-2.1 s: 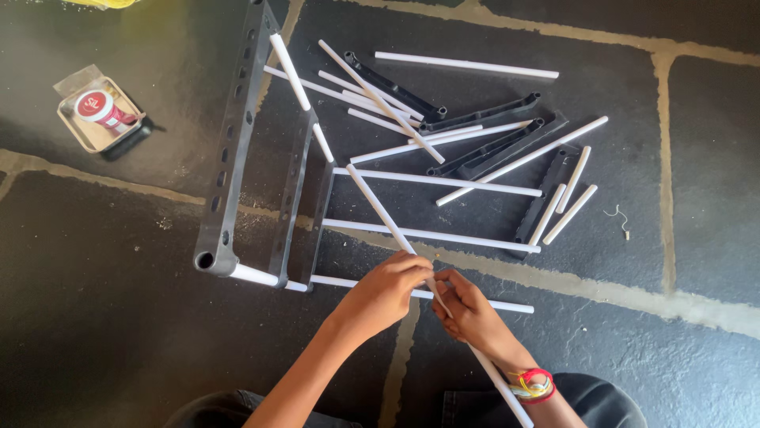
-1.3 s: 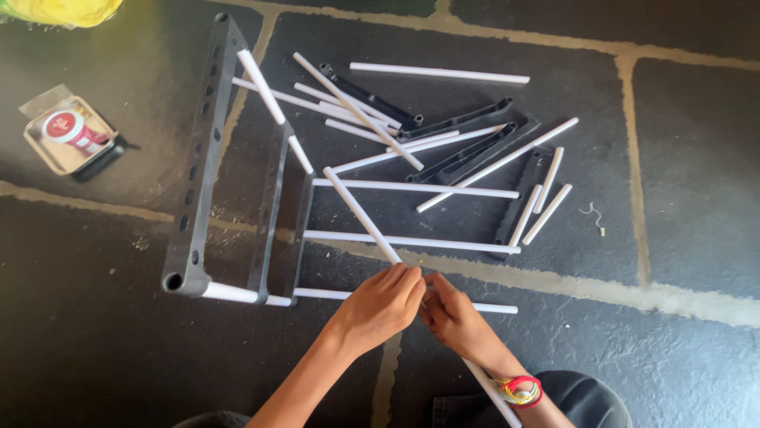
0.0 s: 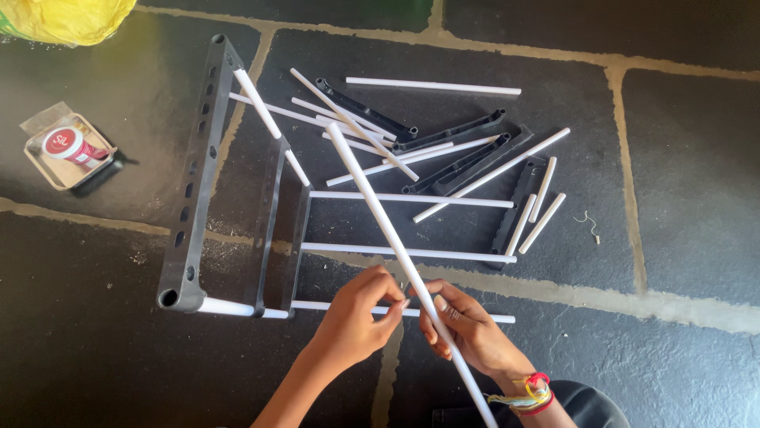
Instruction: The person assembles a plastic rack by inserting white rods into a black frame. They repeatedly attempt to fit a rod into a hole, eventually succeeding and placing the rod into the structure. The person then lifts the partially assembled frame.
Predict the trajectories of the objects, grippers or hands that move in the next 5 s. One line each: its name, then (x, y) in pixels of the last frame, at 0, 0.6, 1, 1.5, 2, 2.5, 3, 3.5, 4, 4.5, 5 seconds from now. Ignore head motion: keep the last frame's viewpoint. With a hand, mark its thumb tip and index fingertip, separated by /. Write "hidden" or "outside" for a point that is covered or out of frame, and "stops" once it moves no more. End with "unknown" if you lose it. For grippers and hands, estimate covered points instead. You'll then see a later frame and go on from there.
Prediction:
long white rod: (412, 276) (402, 285) (404, 285) (403, 287) (403, 288) (404, 287) (406, 289) (409, 290) (411, 291) (409, 290) (415, 296)
left hand: (405, 306)/(397, 302) (409, 289)/(414, 290) (412, 291)/(416, 292) (410, 292)/(414, 294) (412, 292)/(413, 292) (414, 292)/(414, 292) (415, 293)/(416, 292) (419, 298)/(419, 294) (421, 298)/(420, 297) (418, 294)/(417, 286) (420, 295)/(421, 283)
right hand: (439, 298)/(415, 297) (418, 318)/(406, 323) (417, 328)/(414, 324) (420, 323)/(412, 328) (417, 317)/(411, 330) (421, 313)/(408, 329) (422, 312)/(409, 331) (423, 308)/(414, 331) (428, 310)/(415, 330) (424, 310)/(424, 297) (425, 303)/(425, 292)

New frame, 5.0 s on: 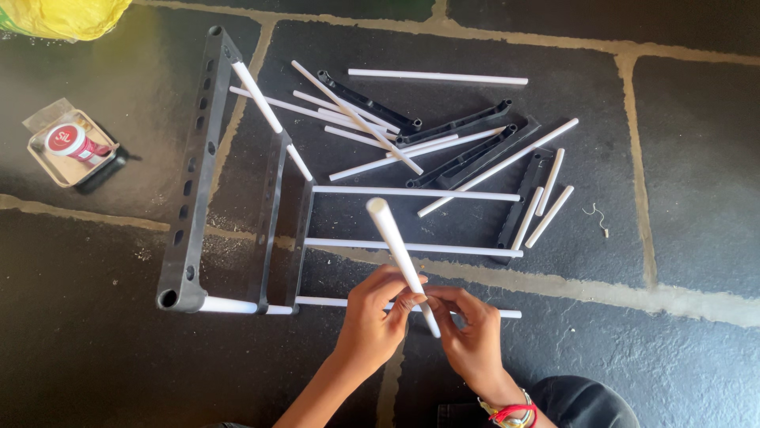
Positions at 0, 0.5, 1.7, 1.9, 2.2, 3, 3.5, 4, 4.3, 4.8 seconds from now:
long white rod: (419, 294) (421, 293) (414, 291) (408, 288) stops
right hand: (429, 300)/(429, 289) (436, 301)/(437, 295) (437, 309)/(435, 297) (443, 294)/(448, 291) (428, 300)/(427, 293) (426, 303)/(423, 296) (428, 308)/(429, 300) (438, 301)/(431, 302) (426, 304)/(424, 300) (427, 309)/(419, 297)

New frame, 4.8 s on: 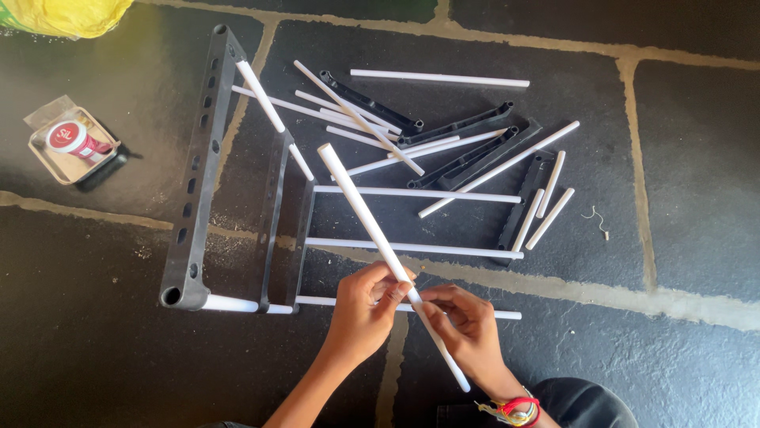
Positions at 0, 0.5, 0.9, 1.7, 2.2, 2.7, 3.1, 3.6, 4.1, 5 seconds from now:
left hand: (414, 285)/(413, 282) (409, 281)/(413, 275) (408, 282)/(413, 281) (404, 284)/(410, 282) (404, 283)/(410, 282) (408, 283)/(408, 279) (412, 301)/(418, 299) (399, 282)/(408, 283) stops
right hand: (427, 308)/(419, 296) (431, 303)/(421, 298) (425, 307)/(423, 302) (419, 313)/(416, 307) (425, 312)/(416, 303) (421, 307)/(424, 304) (442, 295)/(443, 294) (436, 310)/(422, 306) (460, 276)/(459, 274) (430, 311)/(430, 307)

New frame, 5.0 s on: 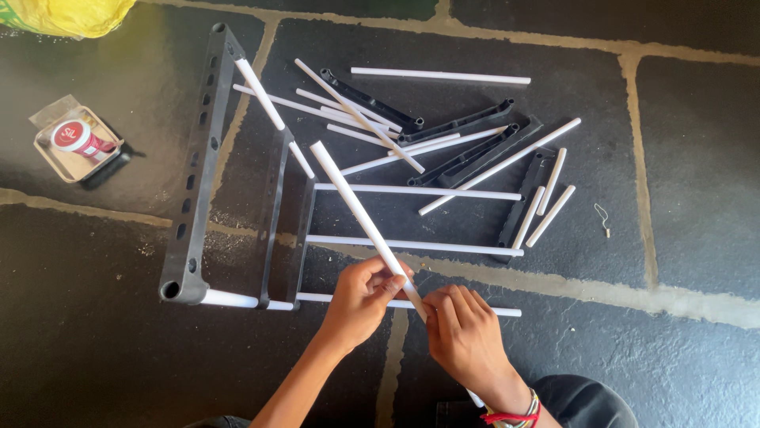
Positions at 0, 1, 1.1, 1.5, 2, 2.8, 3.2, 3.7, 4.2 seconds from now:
long white rod: (405, 283) (412, 287) (411, 286) (411, 286) (413, 291) (417, 293) (420, 293) stops
left hand: (405, 278)/(410, 276) (415, 287)/(421, 282) (416, 288)/(422, 281) (418, 290)/(422, 282) (417, 292)/(425, 290) (421, 296)/(425, 289) (422, 296)/(426, 287) (428, 298)/(429, 288) (429, 299)/(431, 290)
right hand: (432, 308)/(431, 305) (430, 307)/(431, 298) (430, 308)/(431, 296) (434, 311)/(435, 308) (465, 297)/(457, 307) (436, 306)/(427, 301) (439, 305)/(431, 305) (440, 305)/(434, 304) (444, 308)/(439, 310)

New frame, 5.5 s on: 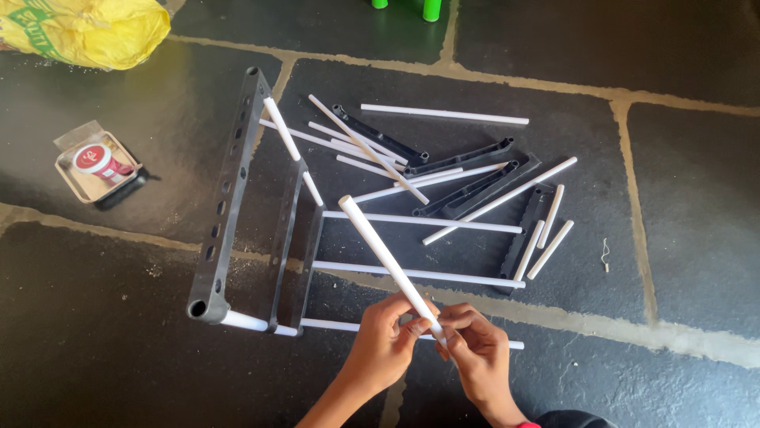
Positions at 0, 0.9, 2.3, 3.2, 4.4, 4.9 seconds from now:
left hand: (434, 320)/(434, 314) (428, 316)/(429, 310) (415, 310)/(428, 310) (426, 317)/(432, 310) (421, 313)/(428, 307) (421, 312)/(427, 309)
right hand: (447, 331)/(441, 330) (438, 327)/(435, 316) (488, 300)/(484, 312) (440, 333)/(440, 325) (446, 335)/(443, 322) (433, 337)/(436, 328)

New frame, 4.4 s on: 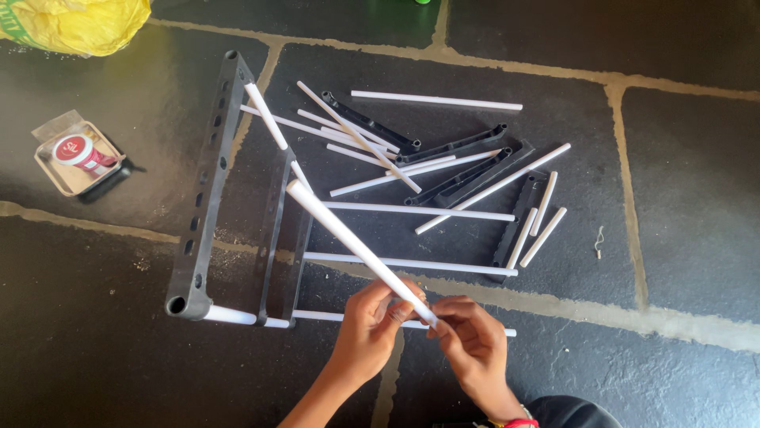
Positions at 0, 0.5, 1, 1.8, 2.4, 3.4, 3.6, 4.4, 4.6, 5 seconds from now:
long white rod: (420, 308) (419, 307) (420, 309) (421, 309) (408, 301) (407, 280) (411, 278) (409, 282) stops
left hand: (414, 303)/(421, 298) (414, 302)/(421, 299) (415, 302)/(421, 297) (421, 303)/(420, 298) (392, 291)/(404, 290) (405, 290)/(415, 274) (412, 304)/(412, 299) (405, 305)/(407, 302) (405, 301)/(406, 303) (399, 306)/(405, 302)
right hand: (439, 325)/(437, 312) (426, 327)/(429, 318) (425, 327)/(430, 318) (428, 316)/(433, 313) (462, 304)/(453, 318) (423, 318)/(398, 316) (428, 318)/(403, 312) (425, 315)/(402, 321) (422, 315)/(403, 322) (417, 319)/(399, 319)

